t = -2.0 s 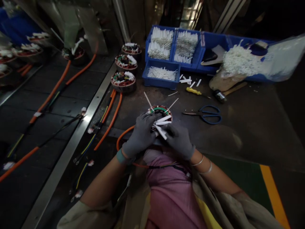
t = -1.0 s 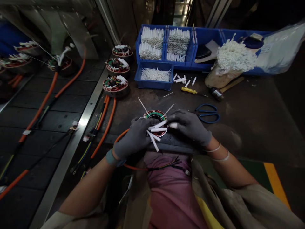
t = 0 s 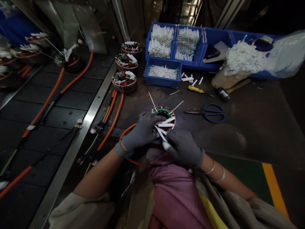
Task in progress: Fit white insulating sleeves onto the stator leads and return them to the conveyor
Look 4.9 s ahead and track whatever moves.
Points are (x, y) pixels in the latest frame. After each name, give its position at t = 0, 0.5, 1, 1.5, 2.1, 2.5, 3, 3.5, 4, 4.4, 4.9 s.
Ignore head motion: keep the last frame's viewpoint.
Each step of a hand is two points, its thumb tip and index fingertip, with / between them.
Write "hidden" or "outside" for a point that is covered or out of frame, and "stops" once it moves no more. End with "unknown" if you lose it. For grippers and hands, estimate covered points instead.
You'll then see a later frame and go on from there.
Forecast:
left hand: (162, 130)/(165, 121) (161, 131)/(166, 124) (165, 128)/(163, 126) (165, 129)/(164, 125) (166, 123)/(165, 125) (167, 125)/(169, 120) (169, 125)/(169, 120) (168, 126)/(169, 120) (168, 125)/(168, 117) (168, 125)/(170, 121) (167, 126)/(167, 121)
right hand: (165, 142)/(168, 145) (170, 135)/(170, 137) (171, 130)/(172, 134) (168, 127)/(167, 123) (230, 64)/(233, 56) unknown

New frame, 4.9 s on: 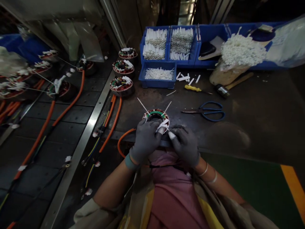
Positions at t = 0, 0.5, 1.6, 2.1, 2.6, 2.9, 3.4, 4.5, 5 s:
stator with white sleeves and orange cable: (156, 122) (155, 122) (155, 116) (155, 118) (155, 119) (154, 119) (154, 118) (154, 118) (152, 122)
left hand: (162, 127)/(163, 122) (166, 130)/(160, 127) (162, 109)/(160, 112) (158, 131)/(159, 118) (158, 132)/(160, 118) (158, 126)/(158, 113) (157, 125)/(161, 121) (156, 126)/(161, 120) (153, 126)/(156, 124)
right hand: (168, 128)/(165, 129) (164, 124)/(162, 123) (228, 56)/(229, 50) (190, 149)/(187, 149) (182, 141)/(179, 141) (164, 128)/(161, 127) (162, 130)/(158, 127) (162, 131)/(161, 132) (154, 111)/(155, 112)

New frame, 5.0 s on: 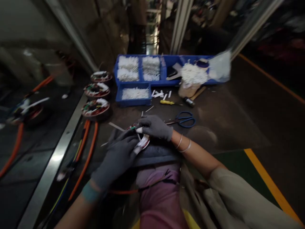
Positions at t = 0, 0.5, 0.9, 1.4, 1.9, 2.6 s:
stator with white sleeves and orange cable: (137, 140) (141, 134) (143, 132) (142, 133) stops
white cable tie: hidden hidden (183, 102) (152, 150) hidden hidden
left hand: (139, 145)/(142, 142) (140, 143)/(140, 141) (147, 146)/(145, 135) (146, 146)/(146, 134) (143, 145)/(141, 127) (143, 143)/(147, 136)
right hand: (139, 129)/(139, 129) (212, 78)/(213, 78) (195, 111)/(195, 105) (167, 161)/(160, 157) (149, 147)/(145, 145) (146, 144)/(146, 142)

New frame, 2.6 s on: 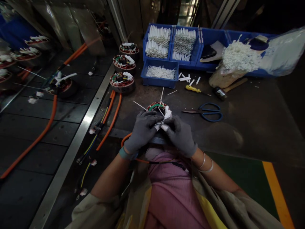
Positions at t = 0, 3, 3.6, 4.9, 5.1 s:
stator with white sleeves and orange cable: (159, 116) (166, 117) (157, 118) hidden (166, 121)
blue-handled scissors: (204, 112) (204, 112) (197, 126) hidden hidden
left hand: (160, 125)/(164, 119) (164, 125)/(162, 124) (164, 117)/(162, 120) unknown

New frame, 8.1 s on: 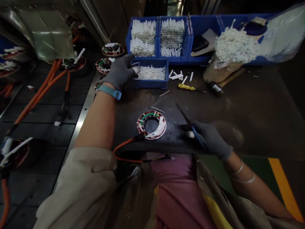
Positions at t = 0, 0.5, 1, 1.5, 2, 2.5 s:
stator with white sleeves and orange cable: (152, 126) (152, 126) (152, 127) (153, 127) (153, 132) (152, 132)
blue-handled scissors: (192, 128) (206, 103) (194, 118) (194, 118) (194, 118) hidden
yellow-handled awl: (189, 88) (189, 88) (189, 88) (189, 88) (183, 95) (164, 84)
white cable tie offcut: hidden hidden (185, 98) (167, 77) hidden hidden
right hand: (187, 132)/(186, 129) (178, 106)/(169, 107) (193, 103)/(191, 100) (173, 77)/(171, 75) (185, 95)/(181, 91) (145, 74)/(153, 89)

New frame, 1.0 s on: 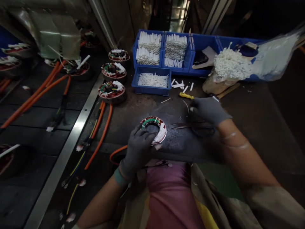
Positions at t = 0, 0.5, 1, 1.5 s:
yellow-handled awl: (187, 96) (187, 96) (184, 103) (173, 94)
white cable tie offcut: (186, 106) (171, 85) hidden hidden
right hand: (194, 111)/(192, 109) (177, 86)/(174, 83) (186, 103)/(182, 99) (157, 83)/(161, 97)

